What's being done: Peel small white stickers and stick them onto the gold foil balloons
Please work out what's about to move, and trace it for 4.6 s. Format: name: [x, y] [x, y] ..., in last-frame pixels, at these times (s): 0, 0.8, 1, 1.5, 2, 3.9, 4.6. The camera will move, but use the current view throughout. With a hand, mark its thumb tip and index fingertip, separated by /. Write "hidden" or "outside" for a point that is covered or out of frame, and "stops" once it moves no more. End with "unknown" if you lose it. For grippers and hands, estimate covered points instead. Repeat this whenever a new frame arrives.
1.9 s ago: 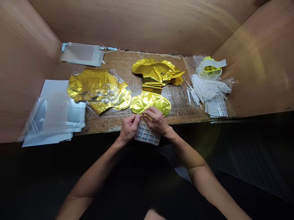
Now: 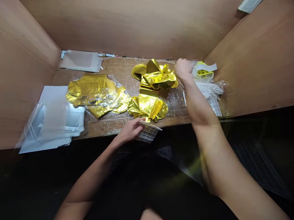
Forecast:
sheet of small white stickers: [148, 131] [145, 129] [146, 132] [145, 133] [147, 137] [146, 134] [140, 130]
gold foil balloon: [148, 106] [148, 106] [148, 106] [148, 106] [148, 106] [157, 76] [154, 77]
left hand: [143, 126]/[145, 124] [139, 116]/[137, 123] [139, 117]/[137, 124] [141, 118]/[140, 124] [142, 118]/[141, 123] [141, 122]/[144, 121] [135, 115]/[132, 118]

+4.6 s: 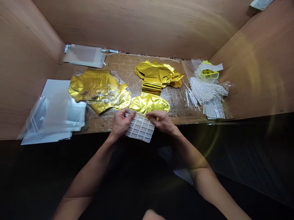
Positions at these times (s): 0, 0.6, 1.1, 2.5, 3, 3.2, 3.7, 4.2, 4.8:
gold foil balloon: [149, 103] [149, 103] [149, 104] [155, 82] stops
left hand: [136, 112]/[133, 115] [135, 111]/[132, 115] [148, 129]/[147, 129] [133, 112]/[128, 116] [131, 113]/[126, 116] [130, 112]/[126, 115] [130, 112]/[126, 115] [130, 114]/[125, 118] [132, 116]/[126, 120]
right hand: [148, 118]/[146, 118] [148, 122]/[144, 121] [148, 113]/[147, 115] [152, 120]/[149, 121] [152, 122]/[147, 121] [152, 123]/[146, 122] [150, 124]/[146, 124] [146, 125]/[148, 122] [148, 122]/[151, 123]

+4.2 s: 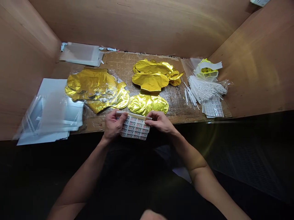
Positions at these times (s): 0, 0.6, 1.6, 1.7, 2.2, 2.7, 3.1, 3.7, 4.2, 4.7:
sheet of small white stickers: [136, 126] [138, 129] [135, 130] [135, 131] [144, 135] [143, 132] [142, 130] [141, 126] [147, 125] [147, 128]
gold foil balloon: [148, 104] [148, 104] [148, 104] [148, 104] [148, 104] [148, 104] [147, 104] [167, 64] [160, 82] [160, 82]
left hand: [128, 113]/[123, 117] [130, 116]/[125, 119] [130, 114]/[125, 117] [130, 114]/[125, 117] [144, 129]/[142, 130] [146, 129]/[146, 129] [146, 130]/[144, 131] [134, 114]/[133, 116] [138, 115]/[133, 120] [139, 113]/[136, 118]
right hand: [144, 124]/[147, 121] [146, 121]/[149, 122] [150, 125]/[146, 124] [150, 125]/[146, 125] [150, 111]/[151, 112] [147, 113]/[147, 114] [149, 111]/[152, 114] [161, 91]/[162, 86] [155, 115]/[159, 122] [154, 120]/[151, 118]

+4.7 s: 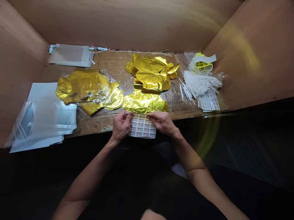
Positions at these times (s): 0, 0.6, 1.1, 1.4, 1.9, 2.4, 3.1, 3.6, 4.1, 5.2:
gold foil balloon: [145, 103] [145, 103] [145, 103] [141, 103] [158, 74] [152, 76] stops
left hand: [133, 112]/[132, 118] [146, 128]/[145, 129] [146, 127]/[146, 127] [146, 128]/[146, 127] [139, 120]/[140, 122] [133, 114]/[132, 119] [129, 114]/[128, 125] [130, 114]/[130, 120] [135, 116]/[135, 120] [136, 121]/[137, 119]
right hand: [149, 118]/[146, 116] [147, 113]/[147, 114] [148, 112]/[149, 114] [149, 111]/[150, 107] [174, 65]/[172, 71] [142, 119]/[139, 117] [142, 121]/[142, 118] [143, 122]/[145, 123] [139, 117]/[138, 118] [140, 117]/[141, 119]

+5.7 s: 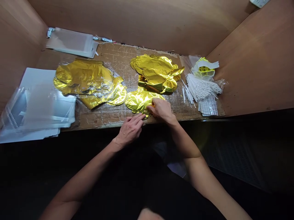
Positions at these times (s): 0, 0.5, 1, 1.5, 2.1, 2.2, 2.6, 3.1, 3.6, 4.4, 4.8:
gold foil balloon: [143, 100] [145, 100] [163, 71] [157, 78] [157, 78] [157, 78] [157, 78] [157, 78] [157, 78] hidden hidden
gold foil balloon: hidden hidden [147, 101] [147, 101] [147, 101] [147, 101] [147, 101] [147, 101] [142, 101] [160, 76] [158, 79]
left hand: [140, 125]/[145, 124] [140, 125]/[144, 126] [138, 118]/[138, 118] [136, 111]/[135, 115] [138, 113]/[136, 117] [138, 113]/[136, 118] [137, 112]/[134, 118] [138, 117]/[137, 121] [143, 125]/[145, 124] [136, 116]/[138, 114] [131, 110]/[128, 117]
right hand: [147, 107]/[151, 107] [146, 110]/[149, 110] [178, 72]/[179, 73] [143, 115]/[140, 113] [143, 118]/[139, 114] [144, 118]/[139, 114] [145, 119]/[139, 116] [147, 112]/[146, 113] [147, 105]/[148, 106] [181, 64]/[179, 66] [144, 116]/[140, 116]

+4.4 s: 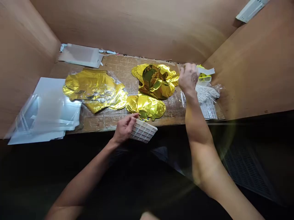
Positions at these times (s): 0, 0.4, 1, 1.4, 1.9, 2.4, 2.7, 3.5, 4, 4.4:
sheet of small white stickers: [143, 131] [139, 127] [143, 132] [141, 129] [138, 125] [136, 122] [141, 127] [140, 130] [138, 128] [139, 127]
gold foil balloon: [146, 106] [146, 106] [146, 106] [141, 104] [154, 84] stops
gold foil balloon: hidden hidden hidden hidden [145, 103] [145, 103] [145, 103] [145, 103] [144, 103] [152, 92]
left hand: [136, 118]/[138, 117] [131, 112]/[128, 120] [141, 125]/[142, 124] [144, 127]/[145, 127] [143, 127]/[142, 128] [123, 109]/[124, 107] [140, 116]/[141, 114] [142, 123]/[143, 124] [143, 127]/[143, 128] [142, 126]/[143, 127]
right hand: [177, 70]/[176, 71] [144, 118]/[140, 118] [146, 110]/[146, 112] [145, 110]/[147, 109] [161, 84]/[163, 87] [145, 121]/[144, 117] [144, 120]/[145, 121] [147, 110]/[148, 112] [145, 111]/[148, 111] [161, 81]/[163, 88]

